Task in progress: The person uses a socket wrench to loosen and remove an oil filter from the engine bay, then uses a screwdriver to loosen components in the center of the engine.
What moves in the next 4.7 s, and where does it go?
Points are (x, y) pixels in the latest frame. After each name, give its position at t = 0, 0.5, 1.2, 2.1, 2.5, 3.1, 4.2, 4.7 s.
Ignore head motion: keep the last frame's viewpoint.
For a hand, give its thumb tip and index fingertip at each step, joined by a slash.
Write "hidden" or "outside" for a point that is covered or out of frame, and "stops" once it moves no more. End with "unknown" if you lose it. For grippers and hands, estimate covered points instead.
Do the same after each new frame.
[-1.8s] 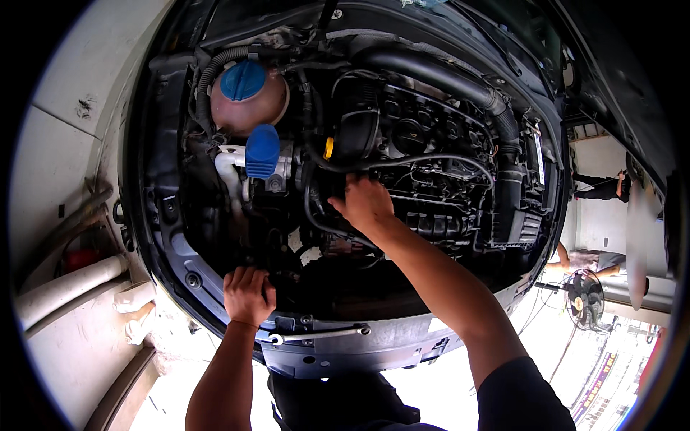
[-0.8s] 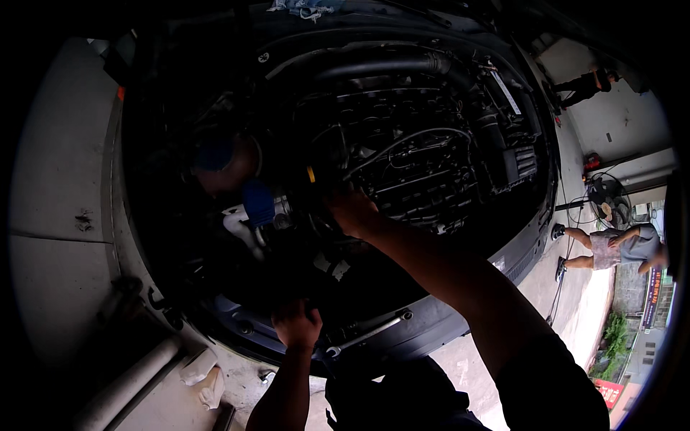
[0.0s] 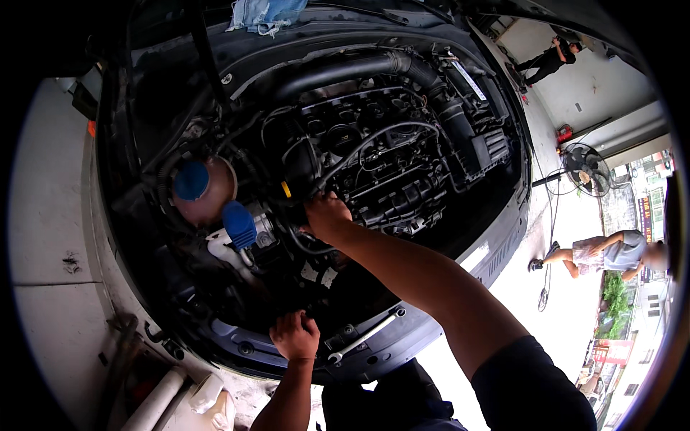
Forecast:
black cylindrical oil filter: (315, 205) (321, 206) (323, 214) (332, 216) (351, 240) (382, 349) (185, 379) (192, 369)
left hand: (303, 317)/(303, 314) (303, 315)/(302, 312) (304, 314)/(302, 313) (304, 315)/(303, 312) (302, 315)/(301, 313) (385, 411)/(321, 394) (187, 371)/(181, 384) (193, 360)/(189, 376)
right hand: (311, 231)/(308, 204) (311, 227)/(319, 202) (318, 230)/(307, 200) (330, 238)/(323, 202) (376, 251)/(366, 237) (404, 359)/(351, 353) (236, 376)/(243, 372) (238, 364)/(245, 362)

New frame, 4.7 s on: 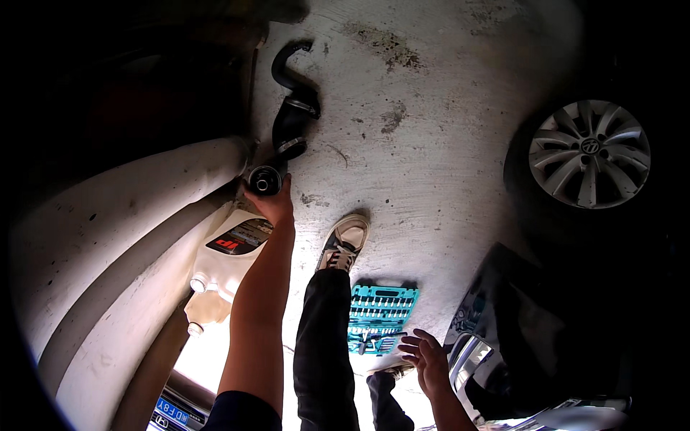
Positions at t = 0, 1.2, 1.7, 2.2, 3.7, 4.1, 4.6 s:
ratchet socket wrench with black grip: hidden hidden hidden hidden (380, 334) (386, 333) outside
black-handled socket screwdriver: hidden hidden hidden hidden hidden (336, 363) (429, 430)
left hand: (288, 175)/(243, 179) outside outside outside (363, 320)/(358, 319) (322, 350)/(329, 346) (337, 413)/(352, 417)
right hand: (423, 340)/(414, 331) outside outside outside (383, 332)/(384, 329) (378, 330)/(380, 326) outside

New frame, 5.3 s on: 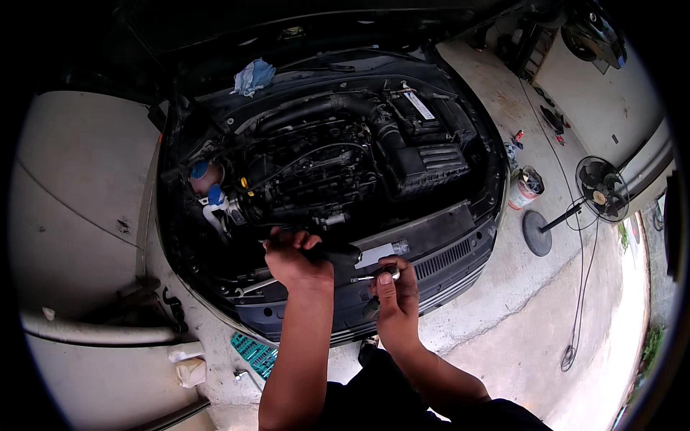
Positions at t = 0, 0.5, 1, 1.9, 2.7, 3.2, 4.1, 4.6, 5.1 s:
ratchet socket wrench with black grip: (386, 282) (384, 263) (281, 266) (260, 239) (256, 235) (292, 234) (265, 241) (271, 242) (309, 237)
black-handled socket screwdriver: (329, 254) (332, 247) (258, 244) (277, 222) (277, 220) (284, 218) (283, 216) (283, 217) (311, 212)
left hand: (270, 233)/(275, 224) (275, 220)/(284, 213) (231, 219)/(239, 218) (278, 199)/(283, 210) (278, 200)/(285, 207) (282, 205)/(285, 206) (283, 196)/(279, 199) (284, 196)/(282, 199) (305, 188)/(308, 197)
right hand: (381, 273)/(377, 263) (389, 250)/(383, 248) (281, 257)/(281, 264) (273, 223)/(271, 224) (274, 219)/(275, 222) (280, 226)/(282, 215) (269, 214)/(271, 215) (277, 217)/(275, 220) (309, 226)/(312, 219)

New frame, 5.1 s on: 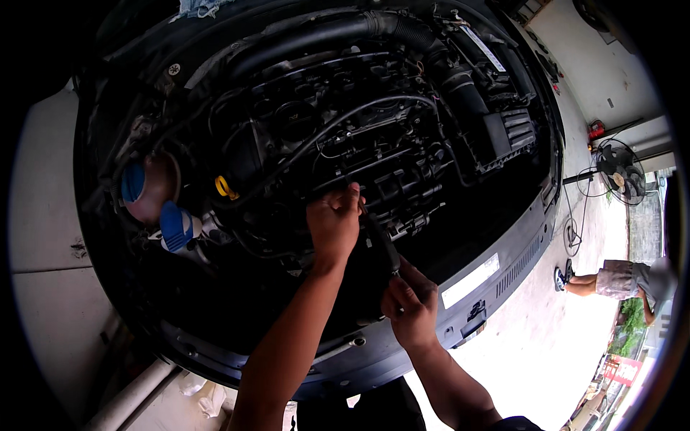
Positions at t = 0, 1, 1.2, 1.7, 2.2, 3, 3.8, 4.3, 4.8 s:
ratchet socket wrench with black grip: (401, 302) (398, 318) (406, 396) outside (315, 372) (298, 359) stops
black-handled socket screwdriver: (381, 239) (352, 266) (259, 329) outside (314, 413) (303, 389) (272, 361) (268, 363) (263, 361)
left hand: (354, 186)/(360, 200) (279, 195)/(298, 184) (198, 281)/(206, 272) outside (293, 402)/(297, 399) (286, 386)/(289, 383) (280, 369)/(284, 366) (280, 368)/(284, 365) (278, 374)/(280, 369)
right hand: (395, 279)/(387, 254) (382, 311)/(376, 275) (398, 383)/(390, 352) outside (314, 380)/(311, 380) (304, 394)/(307, 392) (273, 359)/(267, 361) (271, 361)/(266, 361) (267, 364)/(262, 360)

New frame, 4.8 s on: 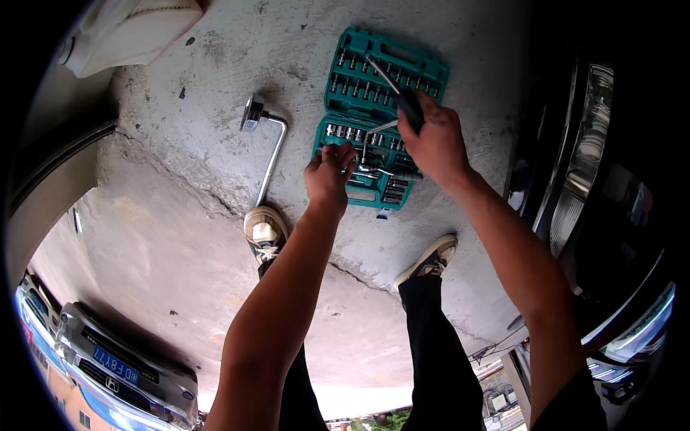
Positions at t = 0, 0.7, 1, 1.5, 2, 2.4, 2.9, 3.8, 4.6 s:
black-handled socket screwdriver: (408, 105) hidden hidden hidden hidden hidden hidden (656, 300) hidden

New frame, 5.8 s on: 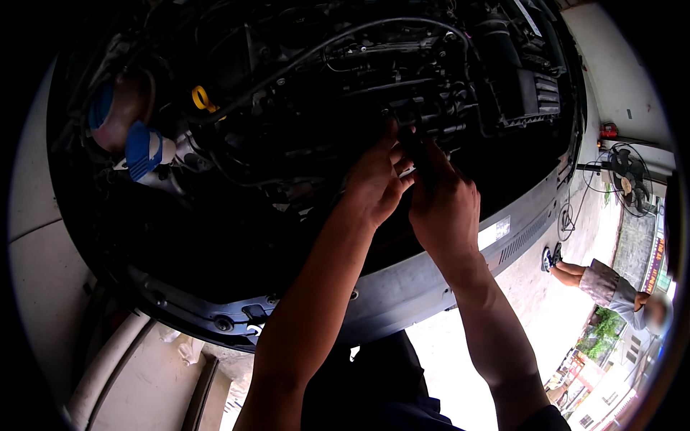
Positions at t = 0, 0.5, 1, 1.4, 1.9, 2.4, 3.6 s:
black-handled socket screwdriver: (418, 153) (415, 160) (412, 165) (412, 164) (413, 157) (411, 154) (404, 161)
left hand: (402, 129)/(414, 132) (402, 134)/(415, 135) (400, 133)/(409, 139) (411, 137)/(414, 141) (361, 96)/(364, 87) (339, 76)/(345, 73) (334, 75)/(340, 70)
right hand: (420, 169)/(424, 141) (419, 173)/(415, 146) (414, 172)/(408, 161) (414, 176)/(418, 154) (410, 175)/(418, 157) (402, 175)/(436, 151) (393, 185)/(412, 158)

